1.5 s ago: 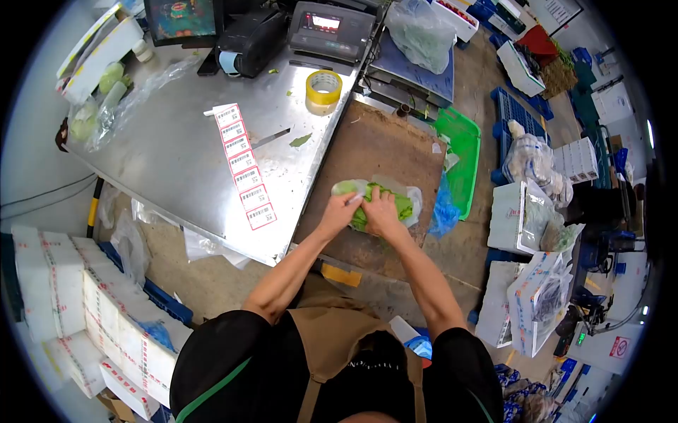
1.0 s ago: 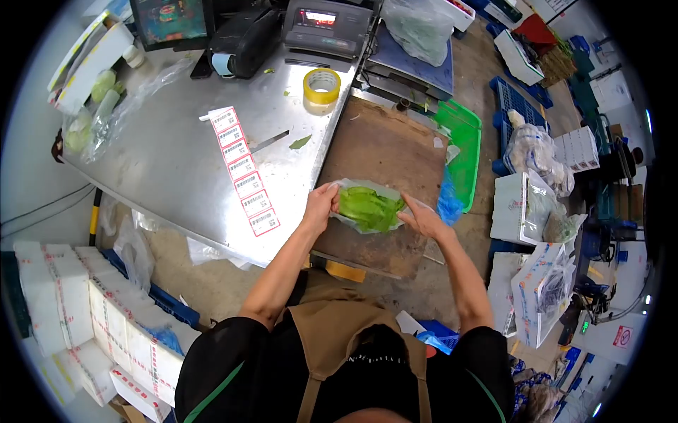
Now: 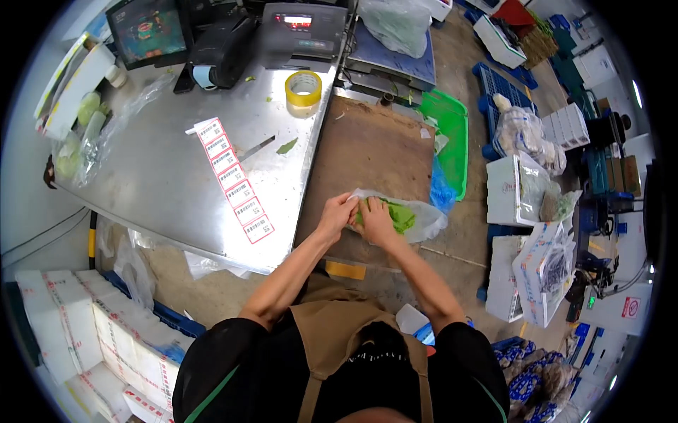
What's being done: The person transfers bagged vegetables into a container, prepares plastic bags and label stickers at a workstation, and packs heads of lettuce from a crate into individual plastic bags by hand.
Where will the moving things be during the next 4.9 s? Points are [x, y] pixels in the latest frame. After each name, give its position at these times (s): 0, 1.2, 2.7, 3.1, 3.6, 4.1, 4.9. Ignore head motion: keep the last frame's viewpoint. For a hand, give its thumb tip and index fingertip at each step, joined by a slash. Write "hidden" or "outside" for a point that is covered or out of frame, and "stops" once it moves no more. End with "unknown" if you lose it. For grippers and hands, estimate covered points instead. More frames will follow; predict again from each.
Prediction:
small clear bag of lettuce: [399, 217] [365, 237] [373, 196] [374, 198] [377, 196] [391, 192] [394, 242]
left hand: [358, 199]/[362, 204] [343, 241]/[329, 233] [344, 209]/[334, 206] [353, 219]/[341, 216] [358, 221]/[355, 221] [348, 198]/[359, 194] [399, 222]/[402, 213]
right hand: [357, 225]/[362, 209] [372, 271]/[394, 260] [401, 232]/[406, 231] [392, 241]/[397, 232] [366, 220]/[371, 208] [359, 212]/[362, 191] [410, 231]/[403, 222]

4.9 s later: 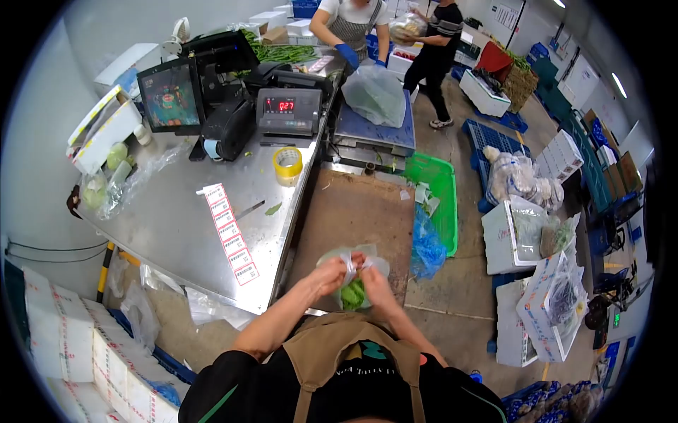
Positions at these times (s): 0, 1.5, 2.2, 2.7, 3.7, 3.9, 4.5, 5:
small clear bag of lettuce: [354, 280] [349, 281] [357, 278] [361, 284] [358, 276] [357, 274] [347, 291] [345, 297]
single barcode label sticker: [220, 207] [220, 207] [220, 207] [220, 207] [220, 207] [220, 207] [220, 207] [239, 218]
left hand: [356, 262]/[361, 256] [331, 269]/[330, 275] [350, 255]/[350, 257] [349, 258]/[356, 260] [335, 270]/[337, 267] [337, 264]/[338, 262] [215, 196]/[201, 198] [226, 182]/[228, 185]
right hand: [366, 269]/[362, 263] [356, 288]/[354, 290] [369, 291]/[373, 292] [389, 266]/[376, 266] [350, 294]/[351, 292] [347, 299]/[346, 293] [327, 294]/[325, 287] [276, 237]/[275, 217]

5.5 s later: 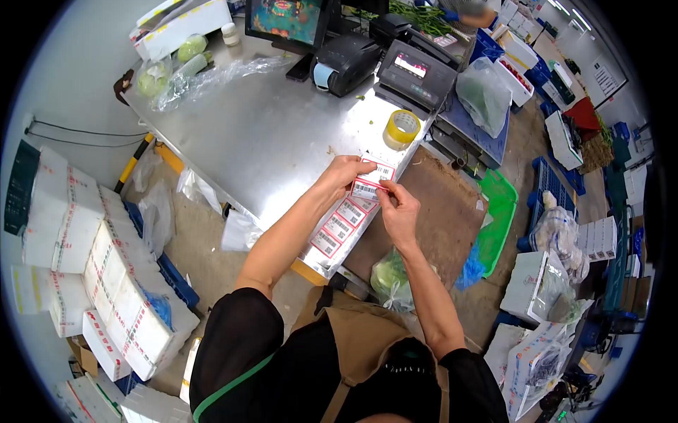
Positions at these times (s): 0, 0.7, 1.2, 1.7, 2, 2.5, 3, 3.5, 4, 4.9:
small clear bag of lettuce: [394, 280] [394, 280] [400, 278] [403, 274] [399, 271] [395, 279] [433, 297] [540, 305] [593, 347] hidden
strip of red-bordered labels: [351, 211] [342, 177] [277, 194] [276, 192] [290, 197] [297, 193] stops
single barcode label sticker: [367, 190] [446, 248] [428, 282] [428, 283] [422, 277] [414, 283] [493, 300] [549, 308] hidden hidden
left hand: [375, 165]/[374, 168] [303, 117]/[308, 118] [258, 138]/[263, 140] [264, 146]/[262, 149] [299, 158]/[282, 151] [416, 301]/[406, 291] [468, 297]/[463, 301] [562, 311]/[560, 310] [575, 324]/[575, 321] [557, 338]/[555, 334]
right hand: [381, 192]/[383, 183] [461, 253]/[463, 251] [433, 286]/[444, 276] [406, 303]/[423, 287] [420, 293]/[422, 288] [443, 308]/[441, 296] [466, 318]/[478, 296] [556, 319]/[558, 316] [597, 355]/[597, 355] [575, 365]/[575, 365]

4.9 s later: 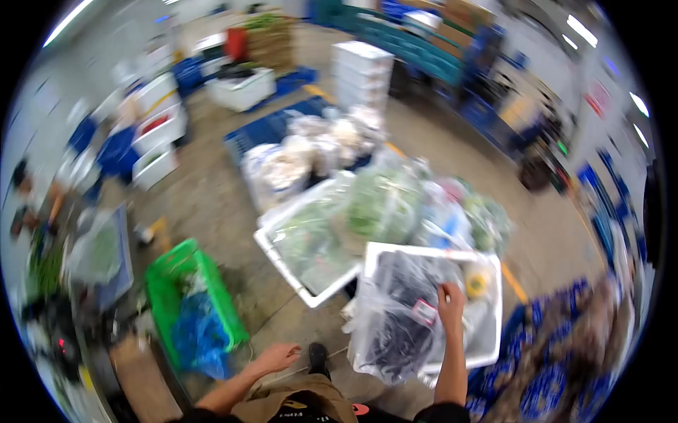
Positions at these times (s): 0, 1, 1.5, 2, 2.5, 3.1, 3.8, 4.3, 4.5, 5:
left hand: [298, 356]/[298, 349] outside outside outside outside outside unknown
right hand: [441, 289]/[440, 288] outside outside outside outside/[102, 422] [103, 422]/[101, 417] unknown

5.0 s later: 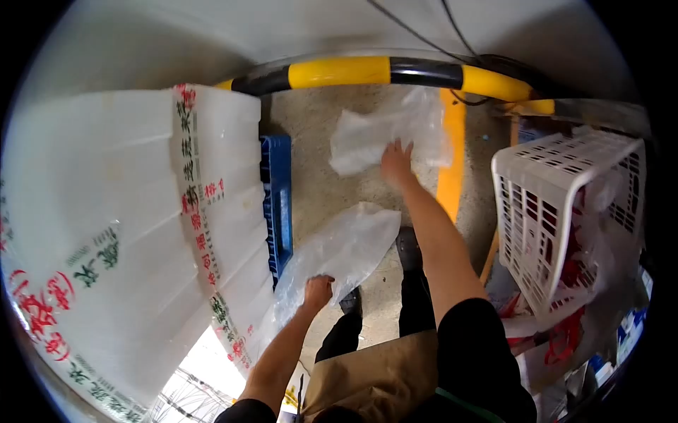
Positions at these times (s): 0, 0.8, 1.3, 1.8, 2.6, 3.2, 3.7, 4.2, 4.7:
large clear plastic bag: [337, 254] hidden hidden outside outside stops
translucent white plastic bag: [389, 132] outside outside outside outside outside outside outside outside
right hand: [386, 165]/[389, 157] outside outside outside outside outside outside outside outside

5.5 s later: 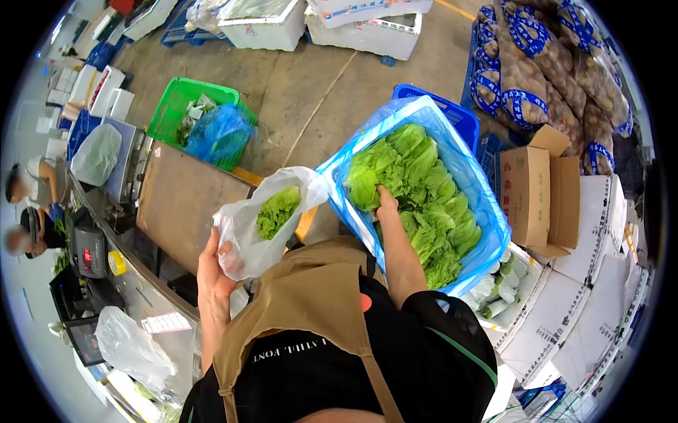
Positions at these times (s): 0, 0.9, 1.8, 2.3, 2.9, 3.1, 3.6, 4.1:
translucent white plastic bag: [267, 220] [260, 215] [186, 287] [151, 246] [138, 226] [152, 223] [151, 215] [147, 222]
green lettuce head: [278, 211] [264, 211] [180, 300] [154, 259] [135, 229] [150, 230] [147, 220] [143, 229]
green lettuce head: [397, 201] [398, 203] [254, 222] [179, 213] [141, 214] [156, 205] [162, 191] [160, 205]
left hand: [213, 226]/[227, 226] [213, 217]/[224, 214] [145, 285]/[169, 284] [109, 281]/[122, 277] [144, 222]/[145, 220] [171, 207]/[170, 207] [181, 191]/[175, 186] [175, 214]/[173, 210]
right hand: [379, 183]/[382, 191] [405, 197]/[405, 203] [262, 224]/[246, 202] [172, 206]/[173, 193] [167, 204]/[163, 198] [179, 219]/[181, 217] [170, 209]/[171, 208] [167, 214]/[170, 214]

